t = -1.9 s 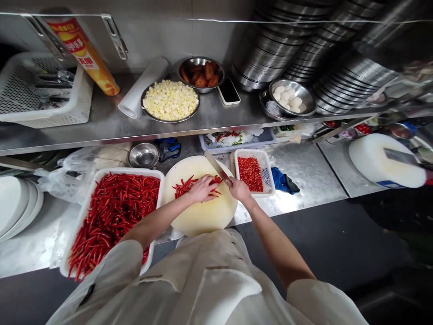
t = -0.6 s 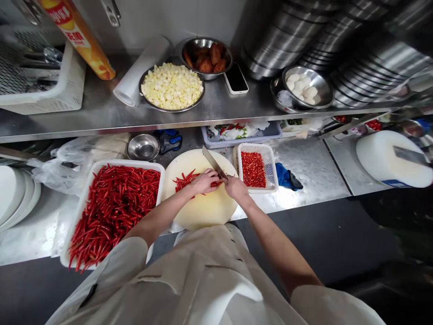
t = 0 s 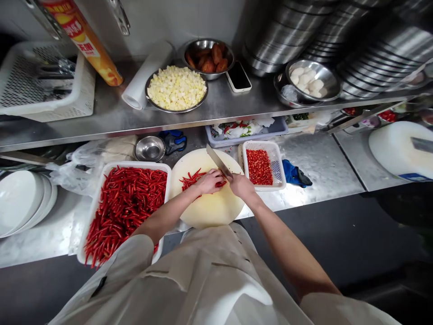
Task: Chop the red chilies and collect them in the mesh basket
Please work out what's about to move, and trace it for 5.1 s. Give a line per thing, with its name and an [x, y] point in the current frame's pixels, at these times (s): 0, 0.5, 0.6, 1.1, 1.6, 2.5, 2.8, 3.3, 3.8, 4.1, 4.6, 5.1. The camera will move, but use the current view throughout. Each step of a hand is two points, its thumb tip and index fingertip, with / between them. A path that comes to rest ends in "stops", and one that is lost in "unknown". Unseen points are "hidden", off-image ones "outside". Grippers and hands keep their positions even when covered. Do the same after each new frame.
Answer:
steel cleaver: [219, 162] [216, 163] [217, 166] [224, 159] [237, 169] [227, 169] [225, 169] [218, 162] [214, 164] [214, 164] [215, 161] [228, 165]
left hand: [221, 188]/[223, 184] [218, 188]/[219, 186] [217, 188]/[218, 186] [211, 175]/[212, 175] [219, 176]/[219, 173] [222, 182]/[223, 179] [220, 184]/[221, 178] [219, 183]/[220, 182] [216, 184]/[218, 181] [216, 185]/[218, 182] [214, 185]/[216, 176] [223, 180]/[220, 165]
right hand: [226, 176]/[229, 179] [224, 179]/[227, 181] [223, 179]/[225, 182] [230, 174]/[229, 180] [241, 185]/[239, 190] [234, 184]/[234, 187] [234, 182]/[235, 187] [226, 176]/[228, 178] [223, 177]/[225, 179] [222, 176]/[223, 178] [222, 175]/[222, 177] [235, 178]/[235, 180]

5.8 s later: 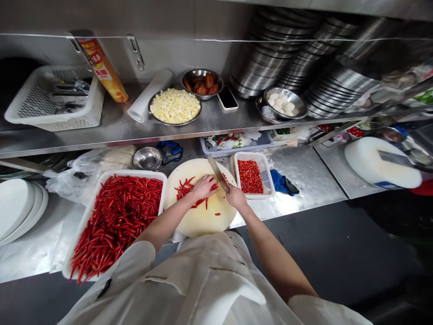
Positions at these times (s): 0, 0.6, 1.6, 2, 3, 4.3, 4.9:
steel cleaver: [219, 175] [211, 169] [207, 174] [207, 169] [205, 170] [215, 174] [211, 175]
left hand: [216, 190]/[215, 186] [213, 192]/[215, 190] [209, 192]/[211, 191] [209, 193]/[210, 192] [204, 190]/[205, 190] [218, 194]/[217, 186] [213, 197]/[214, 193]
right hand: [226, 188]/[227, 189] [219, 183]/[222, 185] [215, 186]/[217, 188] [215, 184]/[217, 186] [212, 186]/[213, 188] [224, 186]/[223, 189] [220, 188]/[222, 190]

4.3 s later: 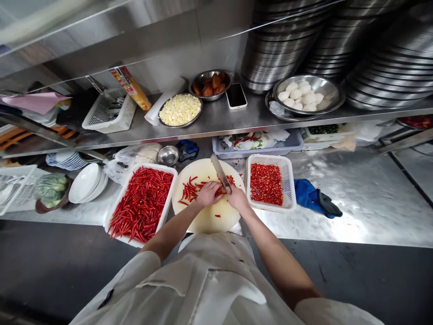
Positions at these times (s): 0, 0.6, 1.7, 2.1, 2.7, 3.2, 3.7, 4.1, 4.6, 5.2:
steel cleaver: [221, 174] [217, 175] [213, 174] [212, 174] [208, 175] [208, 175] [207, 173] [221, 182] [219, 181] [218, 179]
left hand: [222, 195]/[222, 186] [216, 196]/[218, 193] [211, 197]/[214, 194] [209, 199]/[213, 195] [205, 199]/[210, 195] [204, 199]/[207, 195] [203, 192]/[205, 186] [210, 201]/[207, 183] [214, 196]/[211, 181] [214, 197]/[215, 191]
right hand: [228, 187]/[228, 190] [223, 189]/[226, 191] [218, 188]/[222, 191] [216, 189]/[221, 192] [213, 191]/[217, 194] [212, 193]/[217, 196] [211, 188]/[213, 190] [227, 195]/[229, 196] stops

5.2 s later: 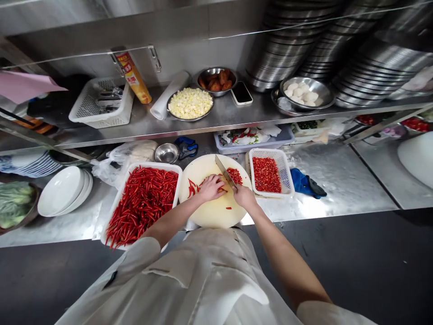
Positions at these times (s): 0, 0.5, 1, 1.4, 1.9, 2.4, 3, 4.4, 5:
steel cleaver: [226, 173] [218, 171] [215, 170] [212, 171] [211, 171] [212, 171] [218, 176] [229, 188] [228, 182]
left hand: [224, 191]/[223, 186] [221, 191]/[221, 187] [218, 196]/[219, 190] [217, 196]/[219, 192] [215, 197]/[219, 194] [214, 197]/[217, 195] [226, 211]/[226, 210] [222, 200]/[216, 186] [222, 194]/[219, 181]
right hand: [234, 187]/[235, 190] [226, 185]/[228, 188] [224, 184]/[226, 186] [221, 184]/[224, 187] [221, 186]/[223, 189] [218, 187]/[220, 190] [226, 190]/[226, 192] [236, 205]/[234, 209] [238, 196]/[236, 199]

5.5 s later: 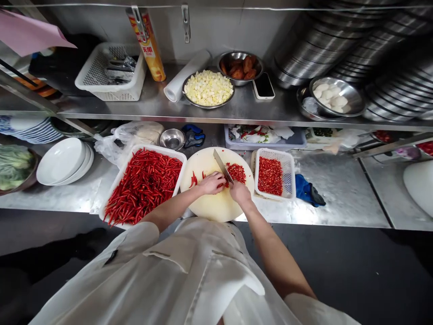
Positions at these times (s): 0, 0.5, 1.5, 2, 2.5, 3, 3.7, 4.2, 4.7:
steel cleaver: [223, 167] [219, 166] [219, 166] [214, 165] [212, 166] [211, 167] [211, 167] [218, 163] [221, 173]
handful of red chilies: [216, 183] [215, 185] [213, 185] [210, 186] [208, 186] [207, 186] [206, 187] [207, 187] [214, 183]
left hand: [223, 187]/[224, 186] [222, 192]/[225, 188] [220, 191]/[221, 186] [218, 192]/[220, 188] [216, 192]/[218, 189] [214, 192]/[216, 190] [214, 191]/[215, 190] [214, 189]/[215, 189] [229, 176]/[229, 174]
right hand: [231, 184]/[232, 186] [227, 181]/[229, 184] [225, 179]/[227, 181] [222, 178]/[225, 181] [221, 181]/[223, 184] [219, 184]/[221, 187] [219, 185]/[221, 188] [221, 177]/[220, 182] unknown

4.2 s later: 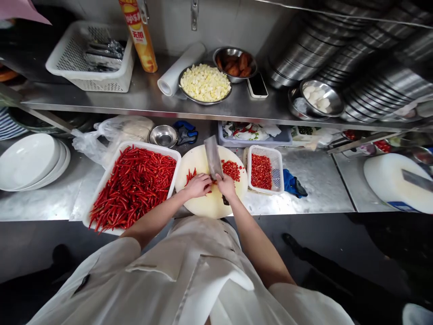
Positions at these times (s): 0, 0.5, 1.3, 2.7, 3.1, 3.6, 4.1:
steel cleaver: [214, 159] [217, 170] [223, 187] [221, 168] [224, 167] [225, 167] [216, 162]
handful of red chilies: [204, 184] [210, 179] [203, 184] [209, 182] [212, 179] [214, 179] [213, 182]
left hand: [211, 186]/[212, 186] [224, 172]/[225, 170] [203, 168]/[202, 167] [217, 187]/[213, 171] [218, 187]/[215, 171] [221, 180]/[220, 176] [220, 185]/[222, 182]

